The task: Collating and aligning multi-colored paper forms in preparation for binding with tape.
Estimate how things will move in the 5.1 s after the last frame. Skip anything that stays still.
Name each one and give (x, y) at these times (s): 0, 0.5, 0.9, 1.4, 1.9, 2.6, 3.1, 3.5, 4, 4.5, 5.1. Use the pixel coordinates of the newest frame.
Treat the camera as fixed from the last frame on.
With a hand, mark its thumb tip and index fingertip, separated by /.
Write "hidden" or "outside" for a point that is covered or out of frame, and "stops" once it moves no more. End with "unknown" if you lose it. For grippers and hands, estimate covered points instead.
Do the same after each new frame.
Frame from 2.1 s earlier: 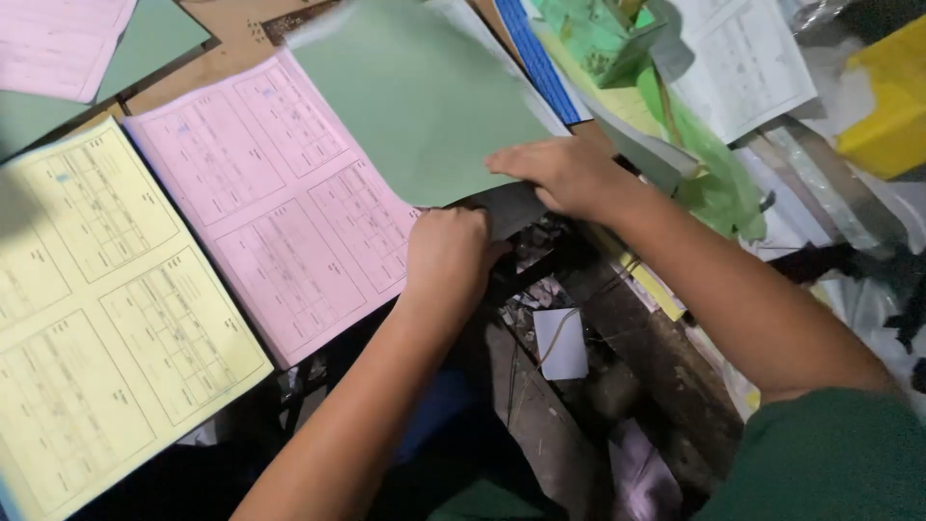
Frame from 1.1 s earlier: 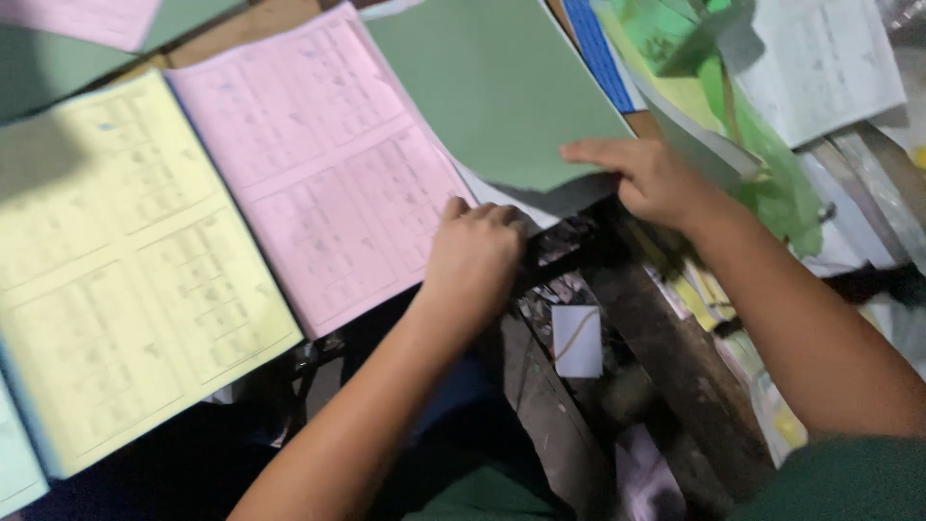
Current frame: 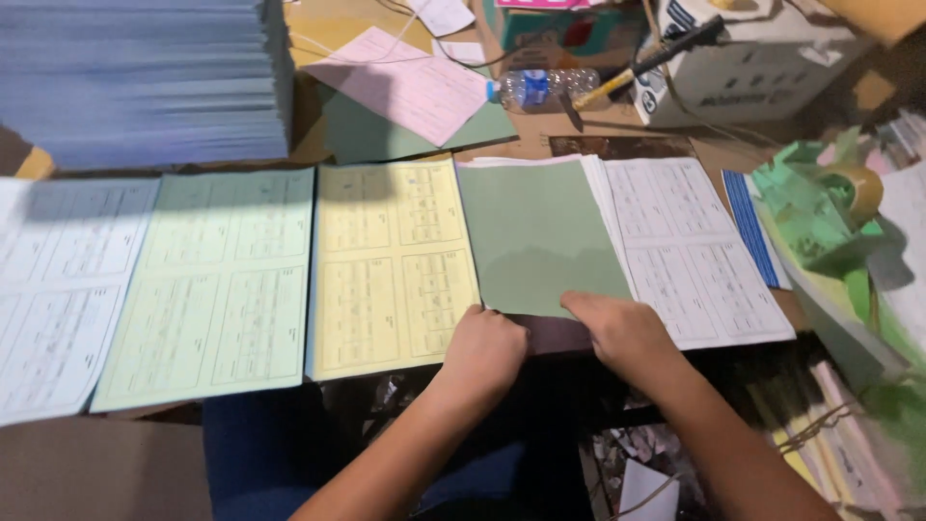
bundle of collated forms with green cover sheet: (544, 236) (541, 242) (529, 238) (369, 202) (367, 258) (361, 246) (188, 255) (180, 271) (171, 275) (178, 277) (188, 272)
left hand: (518, 348)/(509, 351) (509, 346)/(509, 350) (496, 327)/(500, 312) (374, 365)/(342, 375) (340, 362)/(324, 388) (225, 350)/(224, 341) (155, 404)/(140, 396) (153, 397)/(144, 400) (155, 391)/(144, 406) (165, 407)/(148, 406) (186, 395)/(162, 396)
right hand: (589, 315)/(561, 302) (603, 340)/(563, 310) (619, 333)/(582, 292) (433, 299)/(406, 271) (396, 353)/(389, 326) (405, 305)/(421, 284) (236, 320)/(224, 309) (216, 368)/(213, 348) (213, 389)/(204, 352) (222, 388)/(207, 354) (218, 396)/(218, 347)

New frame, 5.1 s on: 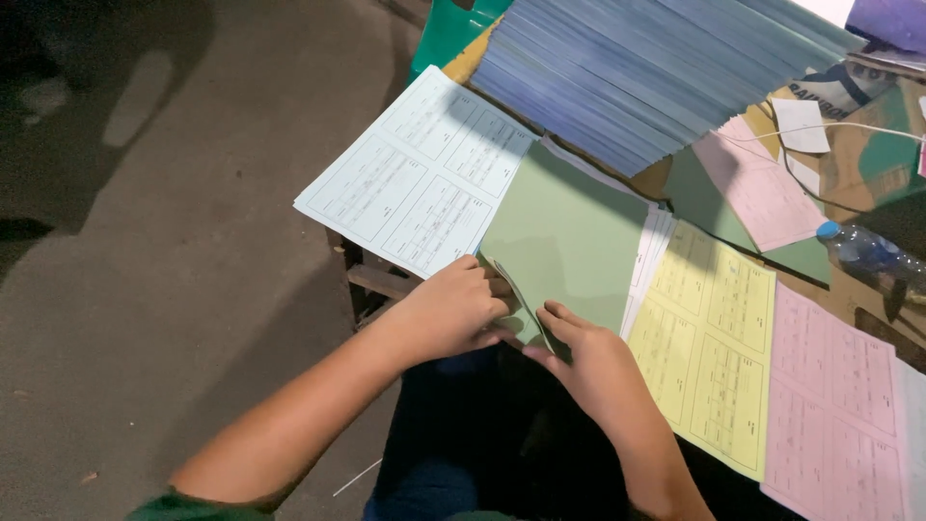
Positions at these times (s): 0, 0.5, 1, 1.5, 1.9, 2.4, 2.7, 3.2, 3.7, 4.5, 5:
bundle of collated forms with green cover sheet: (569, 243) (570, 242) (571, 242) (573, 244) (576, 243) (462, 70) (433, 152) (482, 124) (697, 282) outside outside
left hand: (502, 333)/(487, 322) (500, 317)/(479, 330) (512, 319)/(501, 324) (521, 335)/(508, 335) (541, 305)/(540, 300) (349, 238)/(342, 225) (334, 226)/(333, 228) (436, 217)/(456, 196) outside outside outside
right hand: (528, 353)/(538, 311) (533, 353)/(538, 311) (536, 349)/(537, 312) (542, 350)/(539, 314) (556, 328)/(552, 301) (464, 182)/(456, 172) (420, 236)/(411, 226) (516, 172)/(517, 173) unknown

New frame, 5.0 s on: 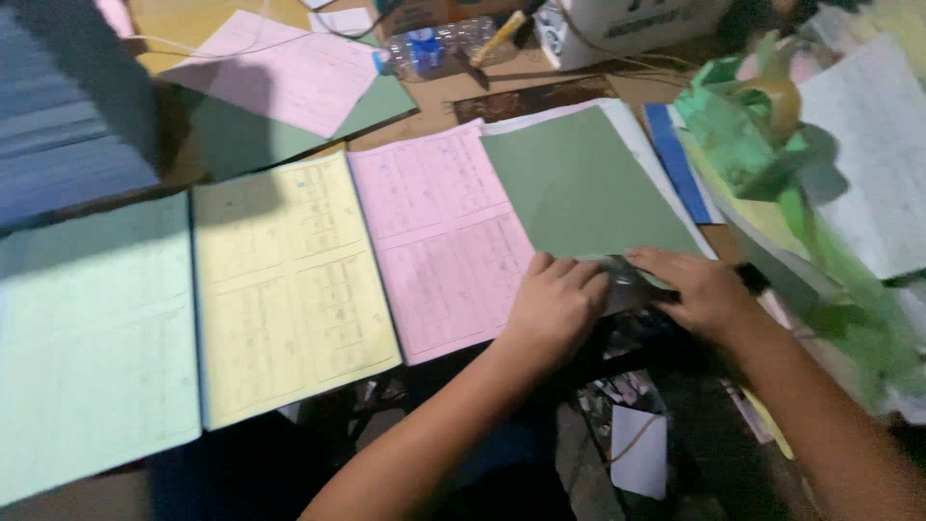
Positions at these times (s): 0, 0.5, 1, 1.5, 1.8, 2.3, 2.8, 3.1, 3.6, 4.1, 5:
bundle of collated forms with green cover sheet: (586, 191) (471, 142) (443, 234) (439, 240) (439, 238) (436, 240) (438, 241) (437, 240) (428, 234) (433, 225) (428, 226)
left hand: (600, 296)/(600, 285) (464, 348)/(439, 338) (432, 354)/(428, 359) (428, 356)/(431, 361) (429, 356)/(433, 358) (434, 357)/(436, 354) (432, 357)/(435, 354) (429, 359)/(437, 355) (410, 336)/(404, 316) (384, 349)/(377, 315) (403, 346)/(393, 319)
right hand: (650, 296)/(628, 261) (543, 239)/(532, 216) (533, 323)/(480, 297) (530, 331)/(475, 303) (532, 329)/(475, 303) (528, 333)/(475, 306) (529, 331)/(473, 307) (529, 332)/(474, 307) (523, 317)/(479, 299) (516, 294)/(529, 325) (505, 297)/(519, 328)

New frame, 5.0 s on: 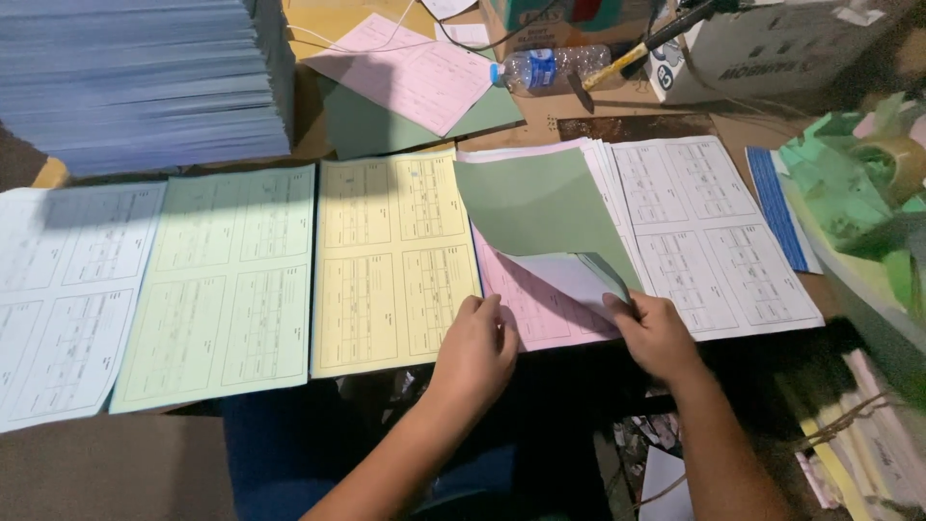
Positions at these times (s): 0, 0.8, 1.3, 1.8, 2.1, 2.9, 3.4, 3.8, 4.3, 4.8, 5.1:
bundle of collated forms with green cover sheet: (544, 224) (548, 225) (547, 228) (543, 234) (571, 215) (389, 241) (154, 196) (178, 279) outside outside outside
left hand: (507, 331)/(495, 306) (502, 335)/(507, 318) (507, 345)/(518, 336) (527, 302)/(532, 303) (384, 317)/(382, 310) (333, 350)/(329, 352) (191, 411)/(176, 394) (149, 387)/(135, 404) (8, 429)/outside outside outside
right hand: (609, 302)/(620, 334) (608, 304)/(625, 340) (603, 306)/(606, 329) (584, 325)/(582, 298) (635, 283)/(642, 263) (428, 345)/(425, 307) (238, 287)/(226, 276) (211, 391)/(220, 351) (64, 239)/(59, 235) (53, 394)/(47, 380) (44, 299)/(59, 281)

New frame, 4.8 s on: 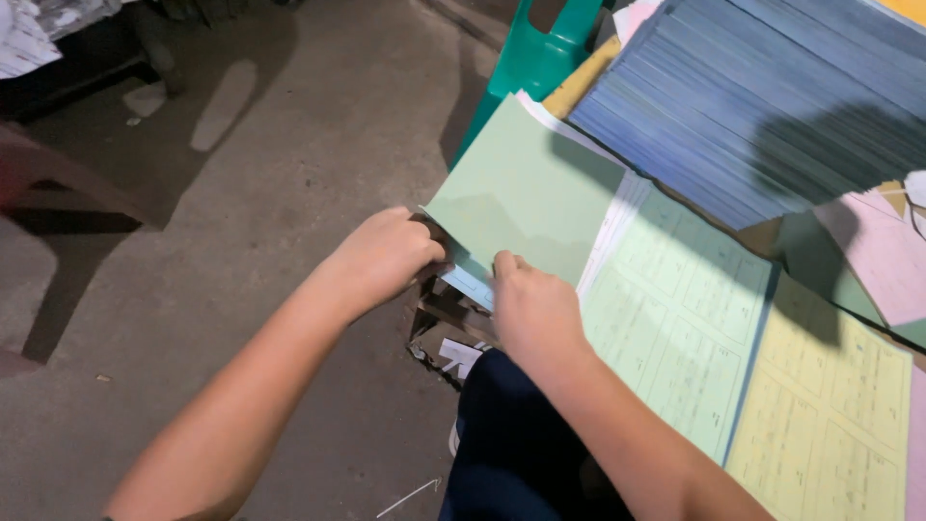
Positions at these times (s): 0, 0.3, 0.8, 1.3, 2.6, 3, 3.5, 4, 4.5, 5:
bundle of collated forms with green cover sheet: (532, 195) (559, 186) outside outside outside outside (828, 393) (815, 402) (817, 407) (847, 412)
left hand: (434, 267)/(434, 267) (528, 236)/(549, 208) outside outside outside outside/(843, 513) (728, 487)/(732, 496) (731, 482)/(724, 496) (750, 505)/(732, 501) (814, 494)/(810, 500)
right hand: (493, 295)/(504, 285) (592, 245)/(602, 237) outside outside outside outside outside/(806, 472) outside/(791, 488) outside/(794, 488) outside/(801, 484)

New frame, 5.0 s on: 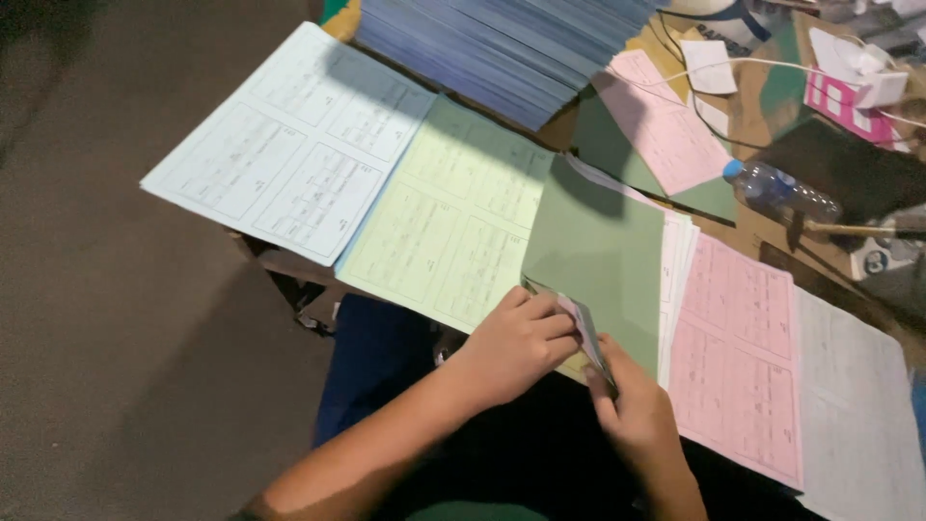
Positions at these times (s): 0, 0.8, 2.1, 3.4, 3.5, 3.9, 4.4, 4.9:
bundle of collated forms with green cover sheet: (599, 263) (446, 191) (458, 190) (285, 112) (290, 107) (370, 50) outside (853, 398)
left hand: (569, 338)/(566, 343) (346, 287)/(334, 293) (351, 238)/(352, 238) (220, 204)/(199, 200) (218, 193)/(202, 194) (312, 205)/(310, 180) (746, 449)/(760, 443) (790, 509)/(790, 497)
right hand: (591, 374)/(584, 338) (456, 294)/(446, 279) (481, 278)/(487, 270) (267, 225)/(281, 207) (252, 227)/(280, 207) (411, 159)/(418, 138) outside outside/(851, 482)

